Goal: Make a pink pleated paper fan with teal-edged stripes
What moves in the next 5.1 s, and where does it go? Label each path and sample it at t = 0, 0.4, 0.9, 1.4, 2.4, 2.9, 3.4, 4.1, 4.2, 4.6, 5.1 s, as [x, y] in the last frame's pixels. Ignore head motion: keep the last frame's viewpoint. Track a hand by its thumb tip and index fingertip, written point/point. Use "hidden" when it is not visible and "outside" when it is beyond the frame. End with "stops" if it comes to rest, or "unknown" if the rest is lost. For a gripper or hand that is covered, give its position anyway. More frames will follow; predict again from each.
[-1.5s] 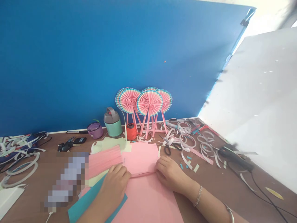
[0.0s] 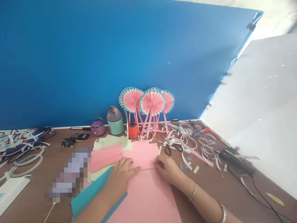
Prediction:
pink pleated paper with teal edges: [143, 162] [142, 163] [140, 157] [135, 172] [141, 164] stops
left hand: [124, 174]/[140, 168] [129, 175]/[142, 171] [122, 164]/[127, 158] [139, 181]/[143, 169] [130, 171]/[134, 174] [130, 169]/[135, 170] [128, 167]/[132, 170] [126, 167]/[131, 169] [126, 167]/[131, 169] [125, 168]/[131, 169] [130, 173]/[144, 167]
right hand: [159, 164]/[156, 167] [158, 171]/[151, 172] [159, 166]/[152, 166] [146, 185]/[140, 185] [155, 168]/[152, 171] [156, 165]/[150, 167] [157, 164]/[152, 166] [158, 165]/[155, 167] [158, 165]/[155, 167] [158, 164]/[155, 166] [156, 166]/[150, 166]

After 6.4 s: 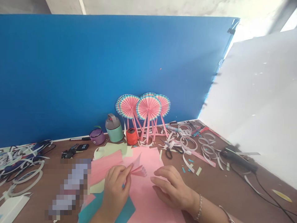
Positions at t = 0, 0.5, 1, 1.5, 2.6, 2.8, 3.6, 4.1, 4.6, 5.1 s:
pink pleated paper with teal edges: [135, 169] [144, 175] [142, 174] [142, 173] [141, 173] [141, 173] [141, 174] [142, 174] [142, 173] [132, 181]
left hand: [127, 173]/[133, 167] [136, 180]/[139, 182] [130, 178]/[134, 180] [128, 176]/[133, 179] [125, 176]/[126, 180] [125, 176]/[126, 180] [136, 194]/[144, 177] [133, 194]/[141, 179] [127, 179]/[131, 180] [139, 186]/[139, 183]
right hand: [157, 185]/[151, 180] [157, 176]/[155, 180] [158, 172]/[154, 173] [159, 171]/[158, 174] [159, 170]/[157, 173] [159, 171]/[157, 174] [158, 171]/[157, 174] [158, 181]/[154, 183] [159, 175]/[156, 179] [156, 179]/[148, 178]

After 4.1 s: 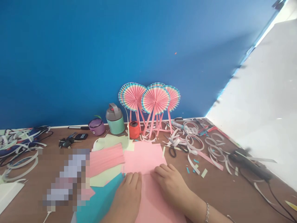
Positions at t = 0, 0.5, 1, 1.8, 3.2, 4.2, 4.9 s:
pink pleated paper with teal edges: [143, 170] [143, 170] [132, 179] [137, 192] [144, 171] stops
left hand: [132, 189]/[141, 175] [127, 175]/[131, 176] [140, 185]/[140, 180] [147, 187]/[148, 175] [130, 172]/[133, 176] [130, 170]/[132, 175] [127, 172]/[128, 169]
right hand: [160, 179]/[155, 181] [160, 173]/[157, 177] [159, 179]/[151, 178] [158, 179]/[151, 182] [160, 167]/[158, 171] [159, 167]/[161, 171] [160, 167]/[159, 166]

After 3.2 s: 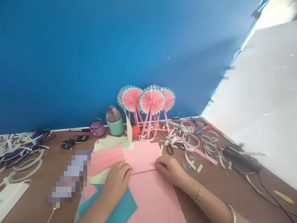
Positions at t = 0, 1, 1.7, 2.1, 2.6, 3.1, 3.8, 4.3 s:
pink pleated paper with teal edges: [142, 168] [143, 168] [142, 168] [142, 168] [142, 169] [145, 170] [138, 161] [131, 162]
left hand: [129, 169]/[133, 173] [129, 168]/[132, 173] [127, 170]/[128, 167] [131, 175]/[145, 169] [127, 173]/[134, 175] [134, 168]/[136, 169] [140, 172]/[142, 174] [133, 168]/[137, 166]
right hand: [158, 164]/[156, 168] [157, 164]/[159, 168] [158, 164]/[157, 164] [154, 169]/[148, 169] [163, 168]/[155, 168] [159, 166]/[158, 169] [158, 168]/[154, 170] [154, 185]/[145, 183]

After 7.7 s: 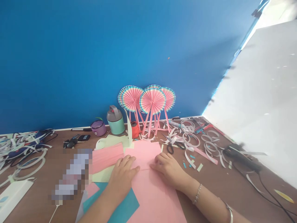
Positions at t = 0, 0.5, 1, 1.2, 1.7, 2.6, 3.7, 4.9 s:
pink pleated paper with teal edges: [144, 168] [143, 158] [132, 163] [133, 163] [132, 167] [142, 157] [149, 151] [144, 156]
pink pleated paper with teal edges: [107, 157] [107, 157] [107, 157] [107, 157] [107, 157] [108, 153] [136, 163] [136, 169]
left hand: [127, 171]/[140, 169] [118, 162]/[125, 155] [136, 165]/[136, 173] [137, 166]/[136, 171] [137, 170]/[141, 164] [114, 156]/[110, 145] [135, 149]/[137, 149] [137, 156]/[140, 157]
right hand: [159, 168]/[152, 169] [162, 163]/[156, 163] [153, 174]/[146, 172] [143, 173]/[142, 169] [136, 172]/[136, 177] [146, 161]/[146, 167] [151, 153]/[152, 159] [147, 166]/[145, 167]

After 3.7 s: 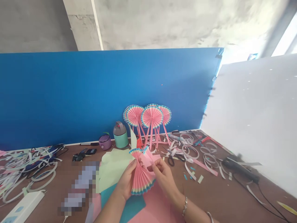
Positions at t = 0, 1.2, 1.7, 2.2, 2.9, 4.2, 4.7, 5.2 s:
pink pleated paper with teal edges: [150, 161] [146, 166] [148, 162] [152, 173] [155, 175] [147, 170] [150, 174] [152, 175]
pink pleated paper with teal edges: [140, 172] [139, 177] [138, 176] [138, 184] [148, 189] [145, 199] [140, 194] [145, 191]
left hand: [138, 159]/[140, 159] [140, 166]/[143, 166] [137, 163]/[140, 165] [142, 170]/[146, 180] [155, 183]/[158, 177] [152, 177]/[154, 180] [140, 162]/[142, 170] [143, 167]/[145, 169]
right hand: [152, 162]/[154, 169] [150, 176]/[148, 177] [158, 171]/[156, 172] [147, 172]/[142, 171] [148, 172]/[148, 170] [149, 166]/[149, 176] [151, 173]/[148, 177] [157, 165]/[152, 166]

